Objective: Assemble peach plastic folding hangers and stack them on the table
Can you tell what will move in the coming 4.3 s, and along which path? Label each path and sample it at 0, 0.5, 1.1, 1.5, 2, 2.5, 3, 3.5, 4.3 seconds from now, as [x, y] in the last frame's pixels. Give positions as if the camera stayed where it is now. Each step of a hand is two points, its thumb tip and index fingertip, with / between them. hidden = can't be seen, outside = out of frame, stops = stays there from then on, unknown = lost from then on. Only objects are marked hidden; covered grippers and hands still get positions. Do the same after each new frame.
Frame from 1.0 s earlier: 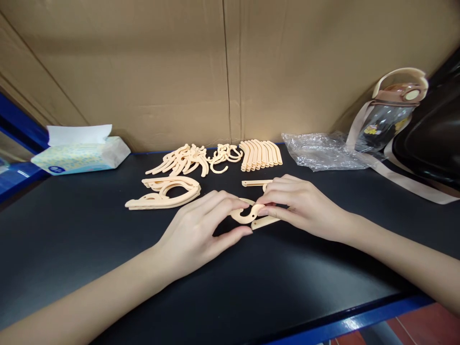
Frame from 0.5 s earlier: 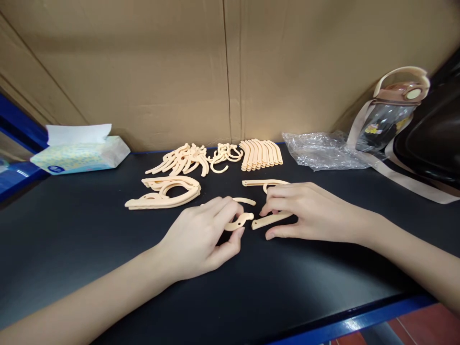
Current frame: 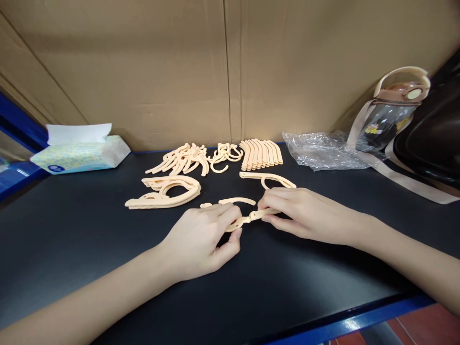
peach folding hanger body with hook: [282, 194] [288, 187] [289, 187] [287, 188] [284, 193] [288, 191] [283, 195] [282, 199] [282, 201]
left hand: [235, 228]/[233, 234] [232, 225]/[228, 231] [237, 223]/[229, 234] [244, 225]/[230, 235] [252, 229]/[230, 229] [251, 230]/[230, 224] [254, 233]/[232, 230] [250, 229]/[226, 231] [245, 229]/[226, 233]
right hand: [264, 217]/[266, 221] [261, 215]/[265, 217] [261, 219]/[260, 219] [260, 221]/[262, 222] [256, 225]/[265, 228] [259, 224]/[270, 225] [257, 227]/[266, 229] [254, 228]/[265, 231] [254, 231]/[263, 232]

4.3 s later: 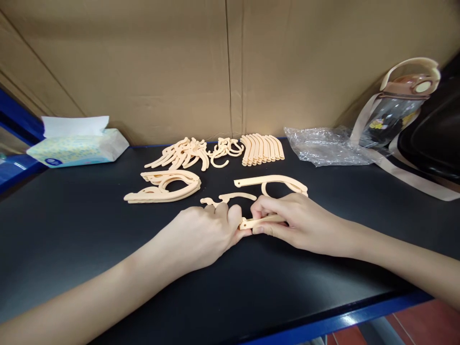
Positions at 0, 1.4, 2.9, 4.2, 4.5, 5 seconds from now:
peach folding hanger body with hook: [283, 196] [276, 190] [279, 207] [280, 195] [278, 196] [274, 197]
peach hanger extension arm: hidden hidden [229, 238] [258, 220] [263, 224] [259, 219]
left hand: [246, 224]/[226, 228] [248, 228]/[228, 235] [235, 288]/[250, 275] [253, 248]/[246, 244] [245, 238]/[247, 241] [242, 221]/[250, 217]
right hand: [255, 225]/[263, 227] [263, 211]/[262, 215] [266, 191]/[257, 187] [269, 183]/[264, 180] [267, 186]/[262, 182] [268, 191]/[259, 191]

